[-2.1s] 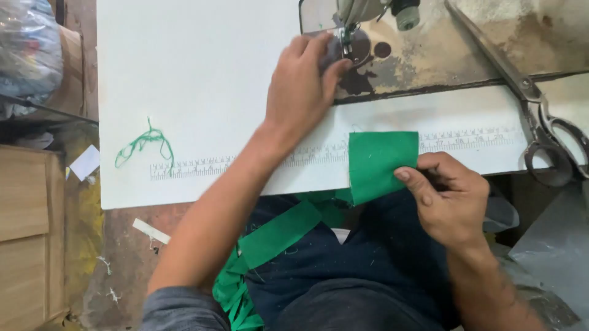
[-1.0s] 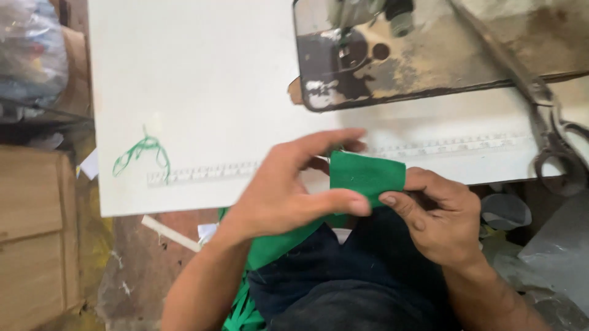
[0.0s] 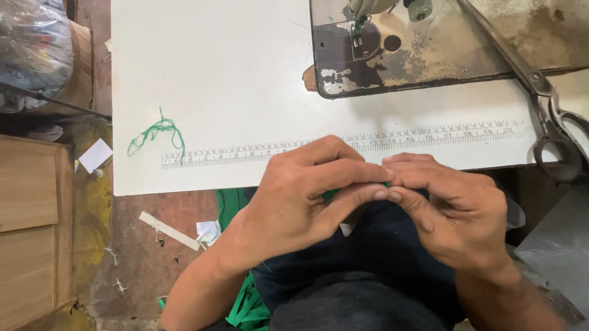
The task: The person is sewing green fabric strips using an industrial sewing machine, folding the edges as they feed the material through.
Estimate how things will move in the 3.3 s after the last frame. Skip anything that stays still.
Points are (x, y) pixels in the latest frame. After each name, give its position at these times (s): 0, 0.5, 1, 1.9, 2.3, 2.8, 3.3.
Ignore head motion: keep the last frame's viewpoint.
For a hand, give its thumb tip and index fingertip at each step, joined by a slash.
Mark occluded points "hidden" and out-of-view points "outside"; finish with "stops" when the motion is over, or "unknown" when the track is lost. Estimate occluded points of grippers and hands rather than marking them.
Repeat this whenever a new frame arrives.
wide green fabric strip: (331, 195) (359, 174) (339, 158) (352, 140) (352, 137) (350, 127) (346, 114)
left hand: (381, 190)/(389, 174) (377, 127)/(375, 131) (356, 91)/(349, 104) (348, 102)/(360, 86) (353, 118)/(358, 79) (349, 85)/(359, 49) (315, 18)/(303, 24)
right hand: (388, 193)/(385, 183) (373, 155)/(381, 138) (380, 152)/(353, 147) (361, 116)/(356, 104) (361, 121)/(356, 107) (360, 92)/(352, 80) (360, 84)/(352, 79)

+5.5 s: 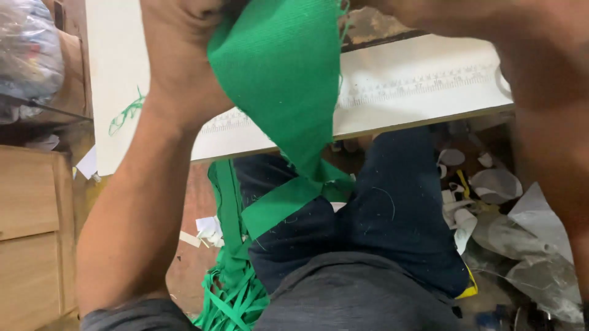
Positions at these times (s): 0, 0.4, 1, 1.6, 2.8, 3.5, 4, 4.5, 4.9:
wide green fabric strip: (283, 78) (287, 88) (329, 89) (332, 90) (325, 66) (323, 57) (324, 59) (325, 87) (266, 69)
left hand: (295, 11)/(267, 32) (283, 77)/(302, 59) (332, 81)/(345, 48) (334, 84)/(340, 47) (334, 83)/(328, 38) (322, 16)/outside outside (359, 151)/(365, 128) (328, 18)/outside

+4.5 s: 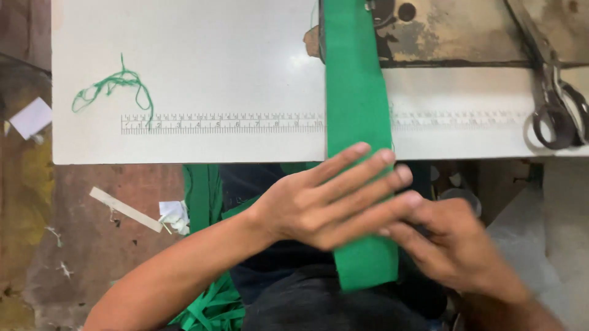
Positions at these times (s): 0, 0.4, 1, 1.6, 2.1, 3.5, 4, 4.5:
wide green fabric strip: (359, 124) (325, 125) (368, 141) (361, 106) (357, 70) (362, 134) (353, 171) (320, 141)
left hand: (395, 218)/(416, 201) (473, 109)/(490, 73) (353, 144)/(385, 116) (366, 125)/(370, 80) (361, 83)/(366, 40) (397, 232)/(430, 219) (445, 129)/(481, 84) (358, 133)/(428, 67)
right hand: (385, 233)/(390, 236) (407, 42)/(400, 10) (388, 174)/(385, 166) (380, 172)/(378, 165) (377, 127)/(373, 117) (392, 248)/(395, 245) unknown

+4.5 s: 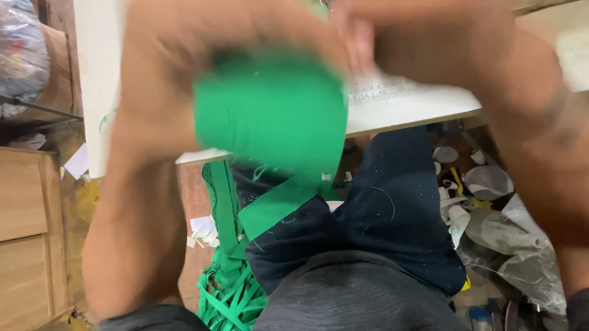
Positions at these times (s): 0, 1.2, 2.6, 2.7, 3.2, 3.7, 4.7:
wide green fabric strip: (271, 110) (324, 81) (319, 61) (320, 76) (327, 101) (274, 64) (331, 99)
left hand: (280, 89)/(297, 22) (327, 95)/(325, 59) outside (295, 43)/outside (358, 164)/(367, 145) unknown
right hand: (373, 62)/(356, 67) (350, 136)/(341, 126) (341, 63)/(322, 44) (362, 113)/(341, 96) (390, 164)/(387, 154) (359, 28)/(359, 37) (354, 128)/(347, 120)

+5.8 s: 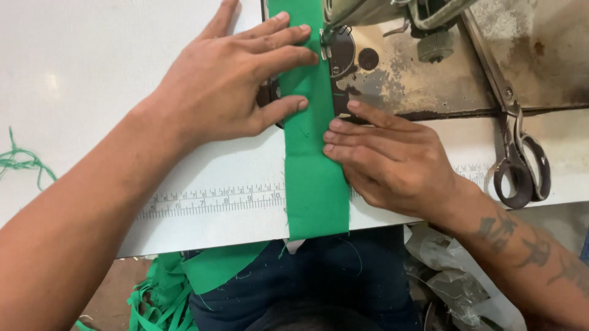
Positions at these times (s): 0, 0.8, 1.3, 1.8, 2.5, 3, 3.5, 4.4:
wide green fabric strip: (311, 138) (311, 157) outside outside (319, 220) (323, 195) (312, 157) hidden
left hand: (308, 104)/(314, 57) (286, 242)/(355, 223) outside outside (321, 195)/(336, 154) (319, 196)/(324, 151) (312, 137)/(317, 91) unknown
right hand: (331, 157)/(326, 153) (327, 251)/(328, 219) unknown

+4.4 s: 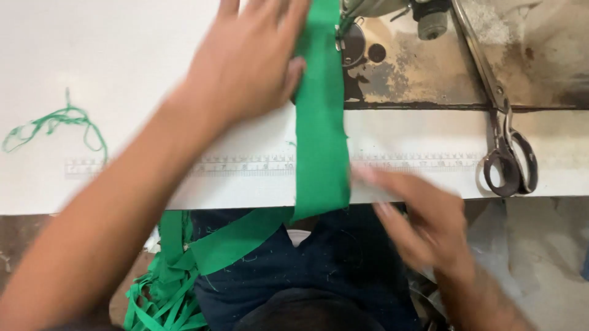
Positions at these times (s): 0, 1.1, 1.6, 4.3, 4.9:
wide green fabric strip: hidden (350, 193) (342, 192) (439, 162) (339, 157)
right hand: (370, 193)/(358, 170) (409, 188)/(425, 205) (368, 246)/(357, 228) unknown

